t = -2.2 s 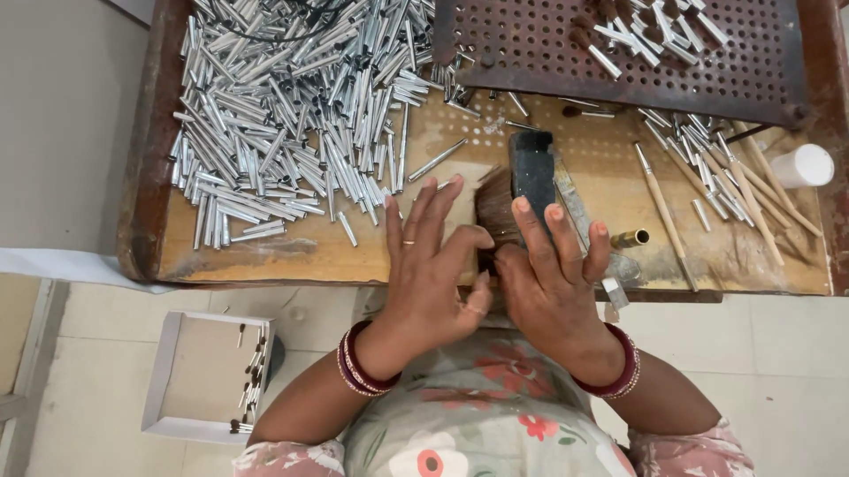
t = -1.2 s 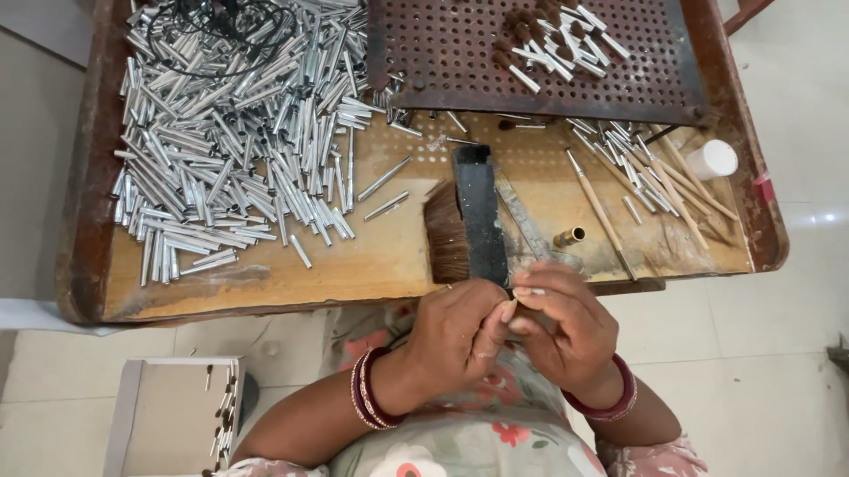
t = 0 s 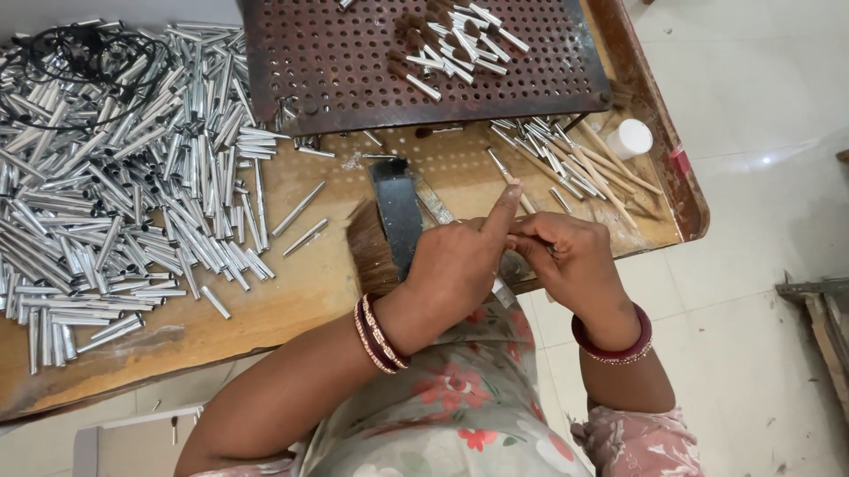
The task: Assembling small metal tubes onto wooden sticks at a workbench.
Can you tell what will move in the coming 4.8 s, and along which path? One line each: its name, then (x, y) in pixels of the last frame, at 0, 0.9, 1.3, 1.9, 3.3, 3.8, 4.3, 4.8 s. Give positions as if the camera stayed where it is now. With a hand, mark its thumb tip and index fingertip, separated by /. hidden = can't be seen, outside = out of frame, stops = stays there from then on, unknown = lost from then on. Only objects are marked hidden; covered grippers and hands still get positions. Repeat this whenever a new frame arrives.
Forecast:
small tuft of brown bristles: (513, 236) hidden hidden hidden (499, 287) (508, 299) (528, 284) (513, 295)
left hand: (494, 250)/(509, 178) (329, 262)/(330, 276) (342, 265)/(327, 264) (336, 265)/(343, 267) (491, 301)/(488, 305) (464, 282)/(461, 281) (303, 168)/(307, 167) (433, 308)/(479, 266)
right hand: (514, 239)/(517, 225) (489, 245)/(511, 230) (495, 245)/(513, 232) (495, 245)/(514, 235) (526, 312)/(516, 287) (524, 299)/(525, 293) (544, 286)/(547, 278) (536, 299)/(535, 289)

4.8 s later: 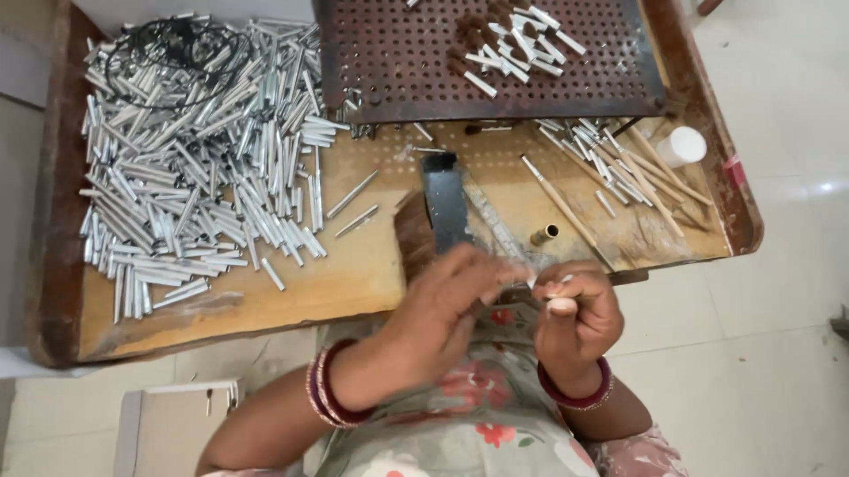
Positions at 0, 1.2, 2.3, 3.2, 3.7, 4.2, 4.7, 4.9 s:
metal-tipped wooden stick: (566, 212) (566, 212) (566, 212) (492, 299) (560, 215) stops
small tuft of brown bristles: (540, 294) (505, 317) (486, 319) (405, 257) (467, 306) (476, 315) (485, 324) (488, 327)
silver metal tube: (523, 274) (502, 318) (477, 315) (424, 264) (483, 310) (495, 335) (503, 336) (502, 340)
left hand: (463, 302)/(509, 263) (475, 321)/(484, 303) (478, 323)/(476, 307) (426, 273)/(426, 269) (486, 319)/(473, 311) (474, 326)/(481, 320) (480, 329)/(488, 319) (496, 338)/(494, 333)
right hand: (562, 297)/(561, 290) (515, 325)/(523, 310) (502, 328)/(505, 310) (518, 304)/(527, 299) (523, 308)/(535, 281) (505, 346)/(511, 324) (500, 348)/(512, 331) (493, 348)/(506, 340)

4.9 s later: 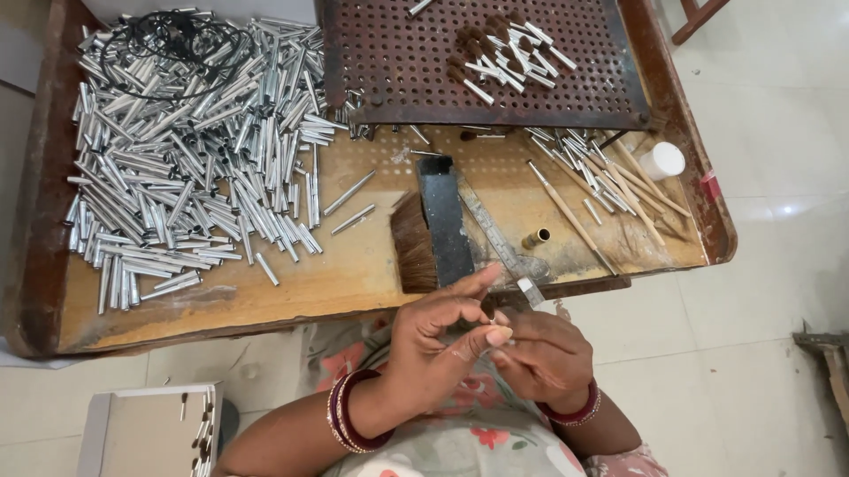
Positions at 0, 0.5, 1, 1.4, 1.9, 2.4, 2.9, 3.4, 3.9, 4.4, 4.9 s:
small tuft of brown bristles: (491, 322) (556, 293) (539, 308) (542, 287) hidden hidden hidden hidden hidden hidden hidden
silver metal tube: (504, 335) (562, 306) (548, 320) (555, 301) hidden hidden hidden hidden hidden hidden hidden
small tuft of brown bristles: hidden hidden hidden hidden hidden hidden hidden hidden (455, 282) (487, 300) (549, 240)
left hand: (500, 333)/(497, 328) (522, 363)/(508, 332) (512, 353)/(498, 331) (509, 355)/(501, 329) (427, 304)/(421, 222) (387, 287)/(375, 191) (359, 260)/(327, 203) (417, 290)/(408, 265) (417, 289)/(403, 269) (479, 305)/(476, 315) (544, 281)/(552, 203)
right hand: (493, 343)/(506, 336) (567, 323)/(573, 313) (559, 328)/(554, 320) (563, 305)/(565, 294) (496, 221)/(504, 199) (509, 256)/(456, 199) (432, 273)/(431, 264) (431, 272)/(438, 271) (462, 288)/(471, 276) (499, 305)/(506, 296) (561, 241)/(560, 237)

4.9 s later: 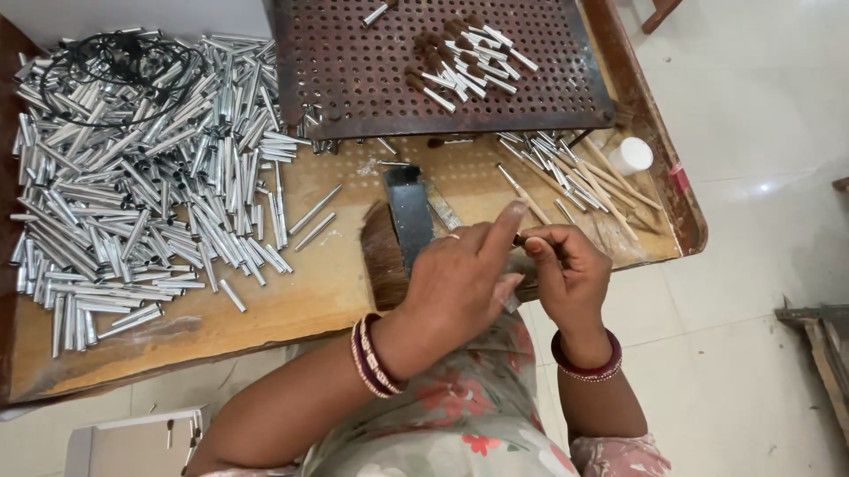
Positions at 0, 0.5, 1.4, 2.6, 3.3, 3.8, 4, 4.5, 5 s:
small tuft of brown bristles: (521, 238) (523, 237) hidden hidden (506, 290) (490, 294) (519, 287) (524, 280) (530, 284)
left hand: (518, 282)/(517, 204) (496, 259)/(522, 185) (360, 250)/(349, 251) (359, 254)/(347, 247) (497, 294)/(495, 296) (481, 294)/(474, 305) (376, 226)/(379, 209) (287, 142)/(290, 141) (269, 147)/(276, 124)
right hand: (533, 239)/(532, 235) (511, 260)/(522, 223) (504, 249)/(518, 235) (512, 237)/(523, 238) (533, 298)/(520, 289) (498, 287)/(506, 289) (534, 288)/(537, 278) (537, 279)/(542, 270) (543, 282)/(545, 276)

